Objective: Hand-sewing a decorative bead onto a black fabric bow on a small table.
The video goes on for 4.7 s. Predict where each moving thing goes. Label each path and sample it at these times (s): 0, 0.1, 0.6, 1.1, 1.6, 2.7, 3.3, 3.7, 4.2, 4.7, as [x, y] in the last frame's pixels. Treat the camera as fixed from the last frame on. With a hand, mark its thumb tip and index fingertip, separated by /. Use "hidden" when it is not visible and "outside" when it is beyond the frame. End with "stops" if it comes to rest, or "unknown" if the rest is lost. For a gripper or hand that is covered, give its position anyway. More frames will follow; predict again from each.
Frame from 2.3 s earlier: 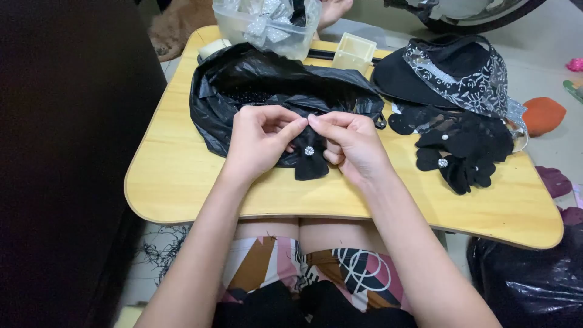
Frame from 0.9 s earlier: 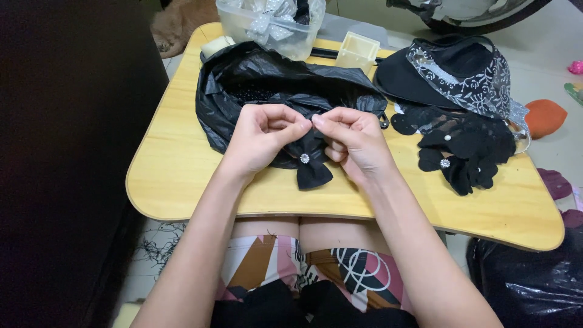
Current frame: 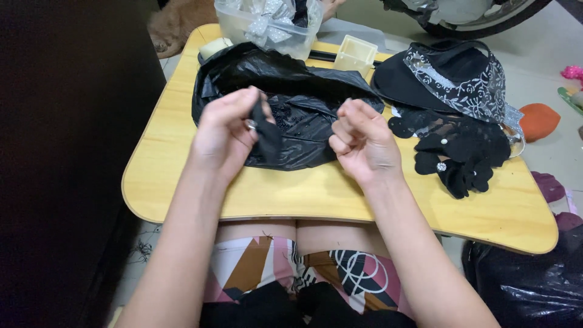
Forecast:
black fabric bow with rhinestone: [262, 130] [243, 122] [198, 113] [233, 122] [301, 150] [309, 157] [311, 157] [315, 157] [313, 157] [307, 159]
sewing needle with thread: hidden hidden [376, 92] hidden hidden [313, 121] [314, 121] [316, 118] [313, 116] [306, 122]
left hand: [253, 91]/[261, 93] [232, 84]/[240, 88] [184, 82]/[194, 83] [219, 84]/[228, 85] [290, 119]/[295, 118] [302, 121]/[309, 122] [304, 123]/[312, 123] [307, 121]/[314, 123] [308, 121]/[315, 124] [301, 126]/[308, 128]
right hand: [344, 105]/[341, 108] [357, 100]/[356, 106] [389, 89]/[379, 95] [416, 91]/[401, 95] [321, 112]/[318, 103] [319, 118]/[317, 118] [319, 120]/[317, 119] [317, 119]/[318, 119] [316, 119]/[317, 112] [309, 132]/[311, 121]

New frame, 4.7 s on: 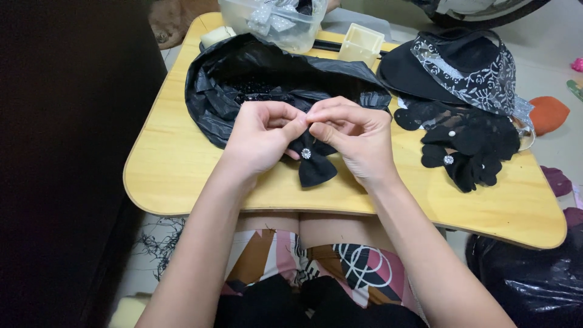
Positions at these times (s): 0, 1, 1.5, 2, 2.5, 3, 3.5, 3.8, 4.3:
black fabric bow with rhinestone: [308, 154] [214, 150] [165, 148] stops
sewing needle with thread: [307, 116] [332, 90] [269, 87] [315, 88] [303, 109] [303, 115] [303, 129] stops
left hand: [302, 120]/[309, 122] [179, 98]/[187, 85] [246, 129]/[245, 117] [248, 123]/[247, 119] [262, 117]/[259, 124] [247, 122]/[254, 116] [252, 141]/[256, 122] [253, 142]/[256, 124] [249, 128]/[258, 122]
right hand: [310, 126]/[313, 115] [336, 99]/[329, 105] [276, 92]/[270, 96] [319, 95]/[311, 100] [312, 113]/[305, 115] [311, 127]/[303, 125] [313, 127]/[305, 130] [316, 129]/[308, 133] [311, 133]/[308, 127]

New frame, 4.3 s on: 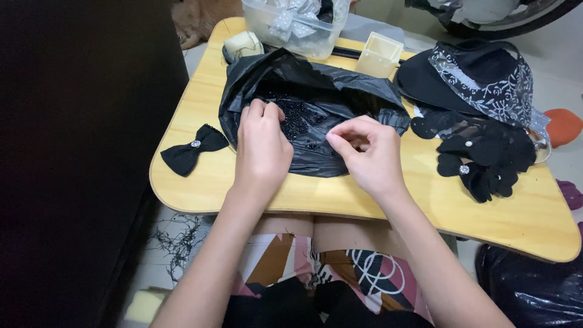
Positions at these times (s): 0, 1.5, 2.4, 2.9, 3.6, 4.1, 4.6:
sewing needle with thread: [323, 135] [320, 147] [322, 152] [322, 153] [336, 135] [335, 135] [337, 124]
left hand: [271, 131]/[281, 125] [317, 160]/[309, 148] [316, 159]/[307, 147] [316, 160]/[306, 148] [314, 161]/[306, 136] [314, 159]/[302, 131] [314, 156]/[308, 131]
right hand: [332, 138]/[330, 132] [337, 158]/[323, 145] [337, 160]/[328, 155] [335, 159]/[328, 153] [348, 140]/[343, 136] [347, 141]/[343, 135] [347, 132]/[341, 128]

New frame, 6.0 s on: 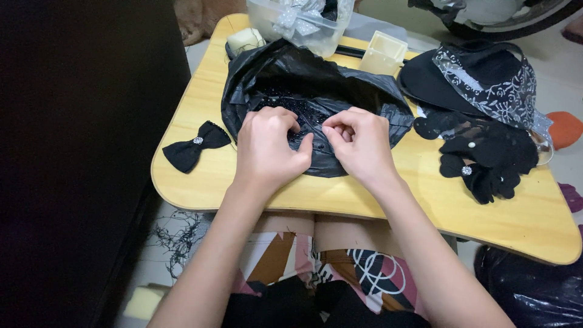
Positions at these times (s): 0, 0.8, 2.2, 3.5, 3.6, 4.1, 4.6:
sewing needle with thread: [318, 126] [318, 124] [319, 128] [312, 116] [311, 117] [310, 119] [317, 102]
left hand: [309, 138]/[297, 135] [310, 137]/[296, 136] [309, 138]/[297, 136] [303, 132]/[282, 110] [302, 132]/[281, 111] [301, 131]/[282, 112] [298, 113]/[295, 105]
right hand: [331, 130]/[324, 127] [330, 127]/[322, 123] [332, 131]/[324, 127] [324, 119]/[317, 115] [323, 119]/[316, 116] [322, 121]/[314, 117] [325, 110]/[324, 105]

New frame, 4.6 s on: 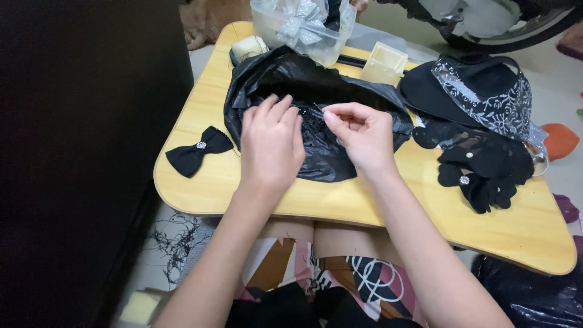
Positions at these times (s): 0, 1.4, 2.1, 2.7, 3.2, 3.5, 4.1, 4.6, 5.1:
black fabric bow with rhinestone: [200, 148] [292, 159] [329, 165] [337, 162] [329, 110] [341, 102] stops
sewing needle with thread: [319, 108] [428, 97] hidden hidden hidden hidden hidden hidden hidden
left hand: [300, 117]/[298, 110] [280, 120]/[281, 129] [333, 129]/[337, 140] [331, 133]/[336, 133] [322, 100]/[324, 99] [311, 112]/[309, 111] [311, 117]/[321, 127] [332, 139]/[325, 133] [331, 139]/[327, 133]
right hand: [326, 116]/[325, 110] [432, 95]/[424, 99] [340, 118]/[333, 123] [348, 125]/[348, 132] [346, 113]/[343, 110] [335, 121]/[336, 122] [341, 128]/[343, 129] stops

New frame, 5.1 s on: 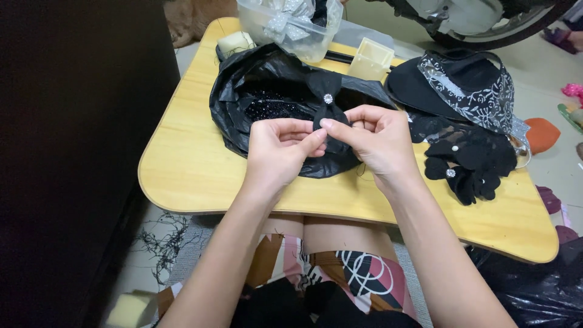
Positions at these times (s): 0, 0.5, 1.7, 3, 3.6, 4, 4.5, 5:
black fabric bow with rhinestone: [328, 98] [329, 98] [317, 106] [317, 106] [317, 106] [316, 107] [313, 106] [294, 91]
left hand: [321, 135]/[317, 129] [319, 134]/[315, 127] [302, 130]/[301, 132] [302, 131]/[302, 133] [301, 130]/[302, 131] [302, 130]/[302, 131] [298, 131]/[300, 132] [287, 119]/[289, 121]
right hand: [326, 123]/[335, 121] [325, 128]/[335, 124] [318, 130]/[322, 127] [318, 130]/[319, 128] [318, 129]/[320, 126] [318, 129]/[319, 127] [317, 129]/[318, 126] [351, 123]/[348, 124]

